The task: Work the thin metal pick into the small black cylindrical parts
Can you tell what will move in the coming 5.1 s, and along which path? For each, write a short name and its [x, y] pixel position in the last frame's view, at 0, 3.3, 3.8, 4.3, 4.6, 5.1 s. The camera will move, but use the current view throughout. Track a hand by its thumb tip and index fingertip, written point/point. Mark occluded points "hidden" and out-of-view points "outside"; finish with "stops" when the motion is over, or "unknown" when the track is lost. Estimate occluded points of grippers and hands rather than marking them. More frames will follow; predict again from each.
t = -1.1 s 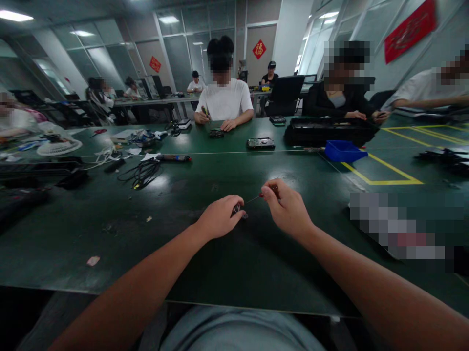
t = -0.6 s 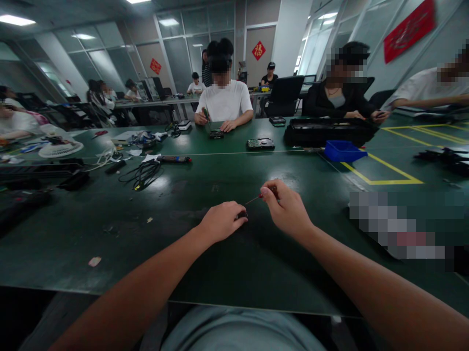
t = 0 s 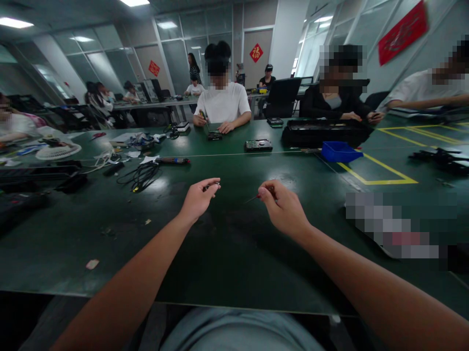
small black cylindrical part: hidden hidden hidden [116, 199] [197, 197] [231, 203]
right hand: [260, 189]/[258, 193] [257, 191]/[256, 196] [256, 191]/[255, 196] [255, 191]/[254, 196] [254, 194]/[253, 196] [253, 196]/[252, 198]

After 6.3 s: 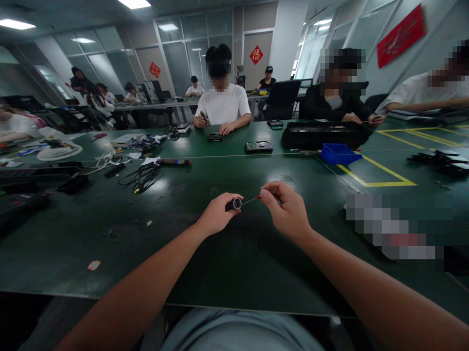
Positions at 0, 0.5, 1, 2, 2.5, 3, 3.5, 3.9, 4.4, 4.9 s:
right hand: [263, 192]/[261, 192] [263, 191]/[261, 189] [258, 192]/[265, 198] [265, 190]/[259, 189] [264, 190]/[258, 190] [271, 180]/[266, 190] [270, 184]/[265, 188] [263, 190]/[261, 193] [266, 186]/[262, 190] [257, 195]/[259, 197]

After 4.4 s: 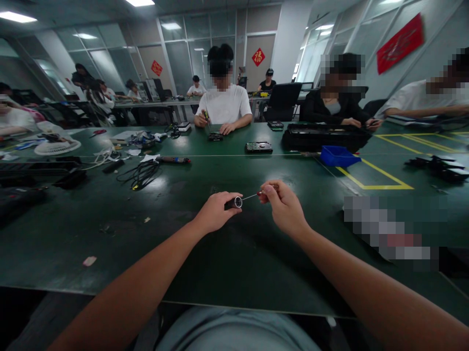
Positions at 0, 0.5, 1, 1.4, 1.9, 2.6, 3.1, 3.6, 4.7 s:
right hand: [266, 185]/[261, 189] [256, 194]/[258, 196] [262, 190]/[256, 192] [261, 192]/[256, 185] [260, 195]/[256, 188] [268, 182]/[264, 191] [267, 181]/[264, 189] [264, 182]/[263, 190] [261, 191]/[256, 189]

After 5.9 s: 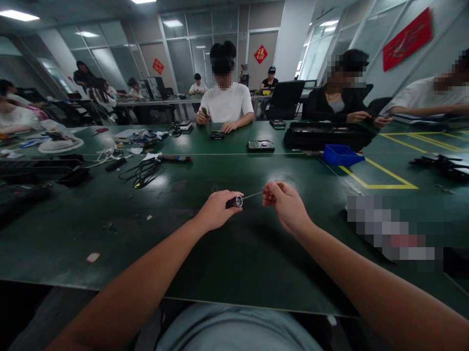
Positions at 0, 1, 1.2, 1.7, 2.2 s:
left hand: [240, 208]/[244, 196] [240, 212]/[244, 199] [239, 211]/[243, 201] [238, 204]/[241, 194] [252, 214]/[252, 207]
right hand: [268, 180]/[266, 188] [263, 189]/[262, 193] [264, 188]/[263, 191] [266, 186]/[265, 190] [272, 183]/[270, 186]

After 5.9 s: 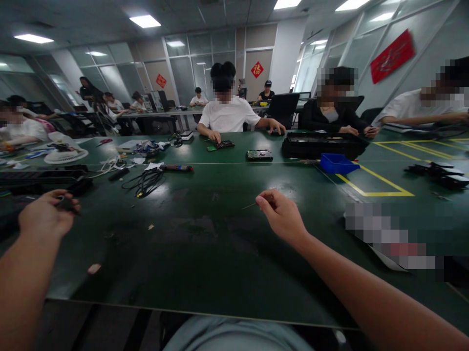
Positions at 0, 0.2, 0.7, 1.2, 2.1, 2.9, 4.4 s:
small black cylindrical part: [67, 204] [125, 188] [241, 206] [243, 211] [238, 209] stops
left hand: [69, 197]/[64, 194] [124, 188]/[124, 179] [241, 204]/[250, 202] [244, 218]/[250, 209] [242, 215]/[246, 204] stops

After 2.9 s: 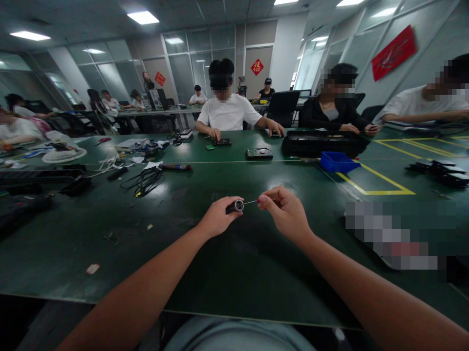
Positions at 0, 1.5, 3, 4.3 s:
right hand: [259, 197]/[261, 199] [265, 193]/[259, 195] [271, 187]/[267, 193] [265, 194]/[262, 198]

